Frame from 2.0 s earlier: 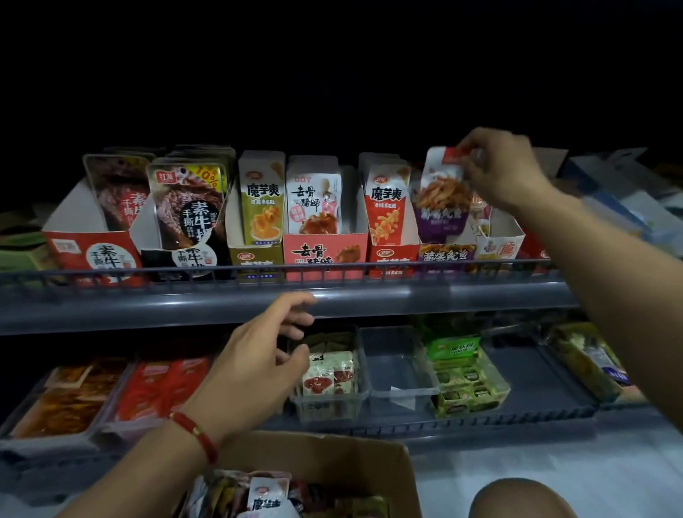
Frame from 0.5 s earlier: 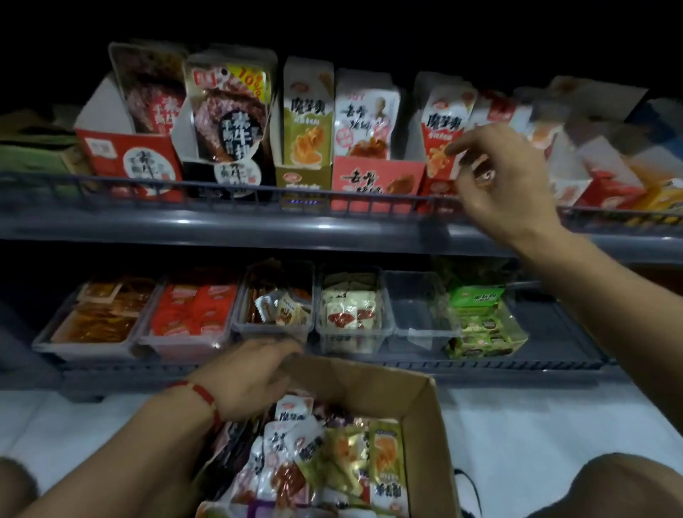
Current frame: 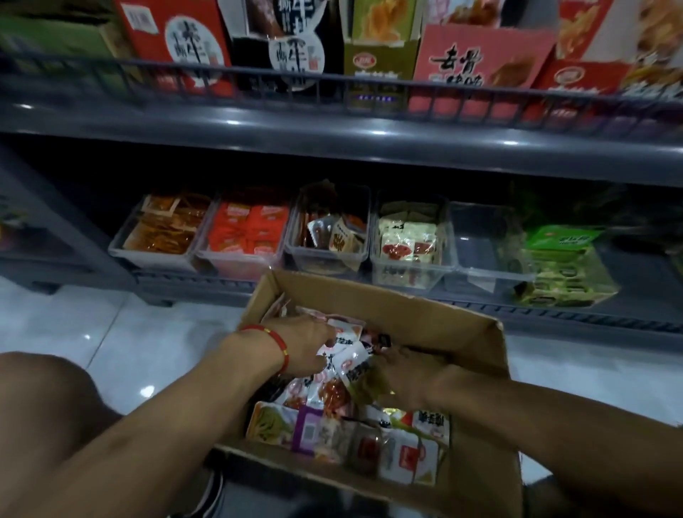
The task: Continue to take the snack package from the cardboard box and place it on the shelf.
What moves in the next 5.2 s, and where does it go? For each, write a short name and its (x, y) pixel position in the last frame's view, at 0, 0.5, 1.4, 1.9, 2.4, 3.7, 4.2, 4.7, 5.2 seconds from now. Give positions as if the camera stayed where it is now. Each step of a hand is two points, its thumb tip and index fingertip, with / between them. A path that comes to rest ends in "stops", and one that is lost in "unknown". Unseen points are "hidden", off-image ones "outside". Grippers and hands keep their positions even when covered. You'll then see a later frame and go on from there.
green konjac snack packets: (371, 376) (356, 374) (429, 328) (410, 331) (399, 228) outside outside stops
green konjac snack packet: (430, 423) (430, 423) (430, 423) (430, 423) (430, 423) (430, 423) (430, 423) (430, 423) (433, 401)
red konjac snack packet: hidden hidden (408, 409) (408, 409) (408, 409) (408, 409) (408, 409) (408, 409) (387, 364)
left hand: (327, 355)/(334, 338) (330, 356)/(332, 340) (386, 323)/(422, 316) (382, 289)/(382, 281) (351, 221)/(357, 217) (286, 183)/(279, 156) (322, 326)/(338, 316) (314, 393)/(349, 387) (334, 389)/(357, 374)

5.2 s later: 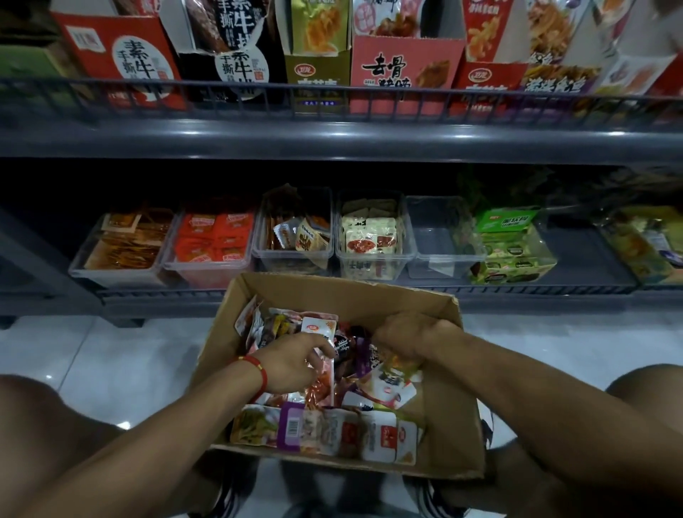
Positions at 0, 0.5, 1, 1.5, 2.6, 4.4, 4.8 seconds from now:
green konjac snack packet: (401, 366) (381, 248) (357, 219) (319, 208) outside (319, 4) (319, 4)
red konjac snack packet: (359, 341) (333, 299) (294, 230) (280, 193) (226, 147) (492, 8) outside
left hand: (312, 373)/(334, 357) (335, 315)/(332, 278) (300, 230)/(287, 207) (318, 221)/(293, 194) (249, 172)/(200, 124) (299, 186)/(281, 134) (301, 220)/(299, 187)
right hand: (391, 350)/(382, 349) (396, 255)/(395, 235) (365, 229)/(370, 229) (326, 223)/(343, 213) outside outside outside

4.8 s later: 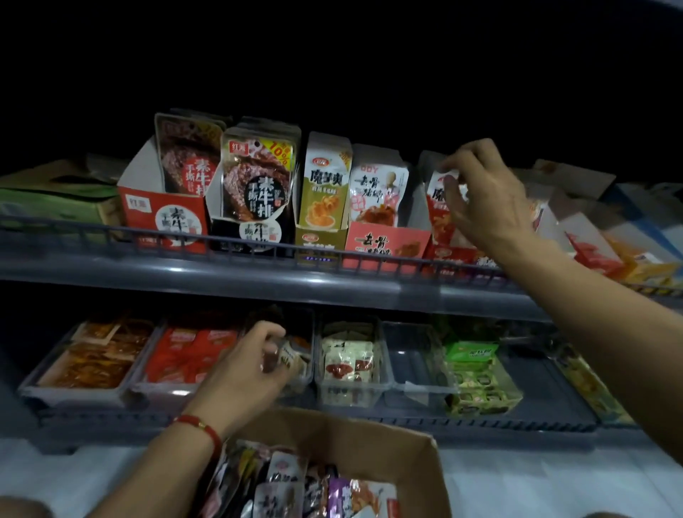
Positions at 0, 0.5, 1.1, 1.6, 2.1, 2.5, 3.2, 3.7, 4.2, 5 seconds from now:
green konjac snack packets: hidden hidden hidden outside (363, 439) (342, 460) (335, 431) (335, 470) (330, 423) (366, 311)
purple and white snack packet: hidden outside outside (317, 492) (261, 406) (307, 416) (292, 402) (288, 414) (298, 395) (277, 345)
left hand: (289, 367)/(290, 335) outside/(263, 490) outside/(264, 496) (301, 496)/(304, 446) (248, 405)/(236, 382) (297, 419)/(298, 401) (288, 421)/(282, 404) (308, 442)/(298, 409) (302, 446)/(300, 387) (290, 356)/(274, 321)
right hand: (446, 178)/(448, 163) outside outside (333, 472)/(332, 472) (383, 440)/(372, 410) (352, 454)/(348, 424) (366, 439)/(360, 420) (356, 427)/(348, 446) (359, 434)/(365, 412) (396, 319)/(393, 292)

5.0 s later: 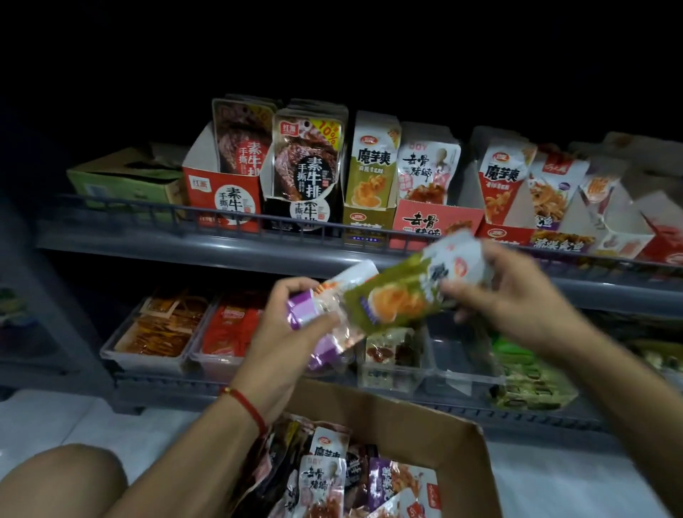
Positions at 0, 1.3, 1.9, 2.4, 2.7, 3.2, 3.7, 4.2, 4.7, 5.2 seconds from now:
green konjac snack packets: (414, 284) (367, 176) stops
purple and white snack packet: (329, 310) (300, 277) (378, 275) (605, 140) (567, 178) (549, 194) stops
pink and white pork snack packet: (319, 487) (319, 487) (319, 487) (319, 487) (319, 487) (319, 487) (319, 487) (314, 495) (313, 502) (346, 469)
red konjac snack packet: (329, 443) (329, 443) (329, 443) (329, 443) (329, 443) (329, 443) (329, 443) (329, 443) (329, 443) (338, 392)
left hand: (340, 323)/(324, 290) (293, 299)/(267, 259) (347, 311)/(347, 283) (382, 339)/(385, 305) (388, 335)/(393, 301) (370, 341)/(380, 308) (303, 451)/(309, 441) (291, 455)/(305, 428) (289, 459)/(302, 435) (344, 445)/(340, 422)
right hand: (448, 290)/(444, 263) (357, 165)/(333, 138) (406, 257)/(408, 245) (651, 117)/(649, 102) (595, 148)/(589, 132) (567, 178)/(569, 136) (386, 393)/(383, 385) (336, 477)/(347, 448) (322, 473)/(342, 454) (355, 424)/(355, 408)

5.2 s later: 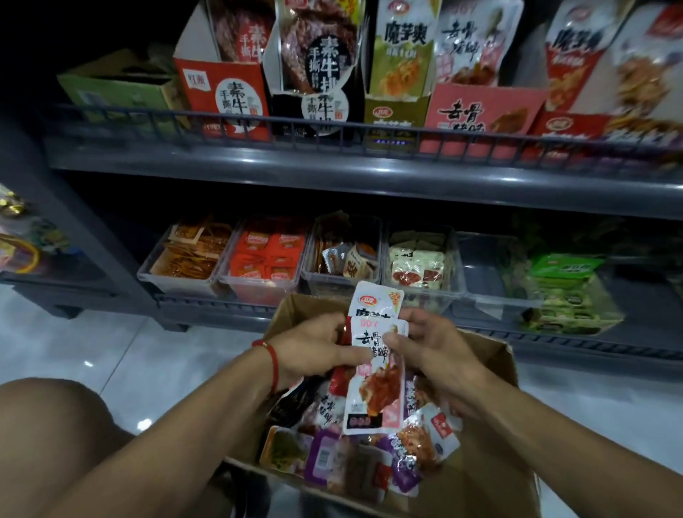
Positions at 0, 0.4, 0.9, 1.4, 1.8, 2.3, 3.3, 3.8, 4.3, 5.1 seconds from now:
pink and white pork snack packet: (376, 376) (466, 321) outside (480, 36) stops
red konjac snack packet: (368, 310) (379, 283) (354, 232) (355, 226) (366, 222) (429, 209) (620, 24) (579, 50) (595, 47) (595, 47)
purple and white snack packets: hidden (432, 388) (432, 388) (432, 388) (432, 388) (432, 388) (432, 388) (432, 388) (432, 388) (412, 419)
left hand: (374, 355)/(370, 335) (392, 310)/(390, 277) (362, 259)/(360, 212) (356, 253)/(354, 205) (360, 242)/(366, 206) (412, 241)/(401, 204) (397, 249)/(399, 221) (401, 263)/(406, 230) (365, 361)/(367, 349) (344, 401)/(353, 381)
right hand: (384, 337)/(385, 323) (502, 292)/(502, 282) outside (494, 37)/outside (499, 53)/outside (461, 148)/(461, 151) outside (619, 26)/outside (449, 223)/(449, 222) (429, 403)/(411, 375)

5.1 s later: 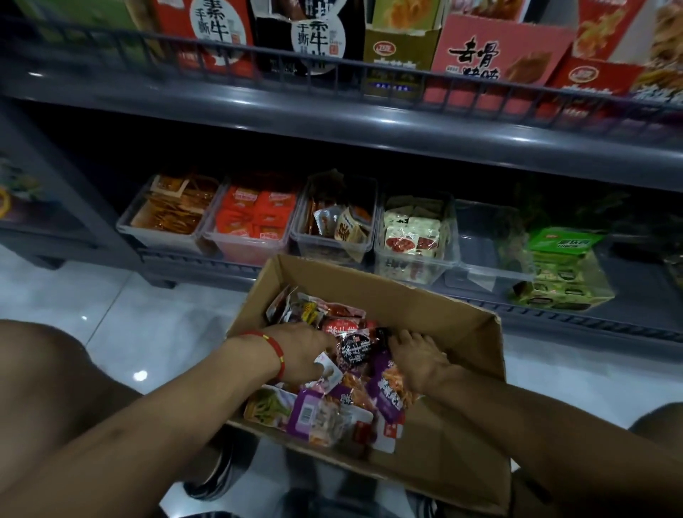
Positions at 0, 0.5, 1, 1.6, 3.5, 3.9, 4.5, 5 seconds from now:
purple and white snack packets: (391, 385) (394, 323) (445, 286) (478, 225) outside outside stops
purple and white snack packets: hidden (384, 400) (384, 400) (384, 400) (384, 400) (384, 400) (369, 412) (376, 399)
left hand: (324, 365)/(334, 346) (378, 312)/(382, 293) (385, 268)/(376, 240) (468, 252)/(446, 199) (366, 251)/(385, 224) unknown
right hand: (409, 370)/(393, 343) (393, 324)/(393, 307) (466, 289)/(475, 272) (511, 232)/(517, 202) outside (399, 315)/(372, 290) (362, 388)/(344, 368) (377, 389)/(368, 367)

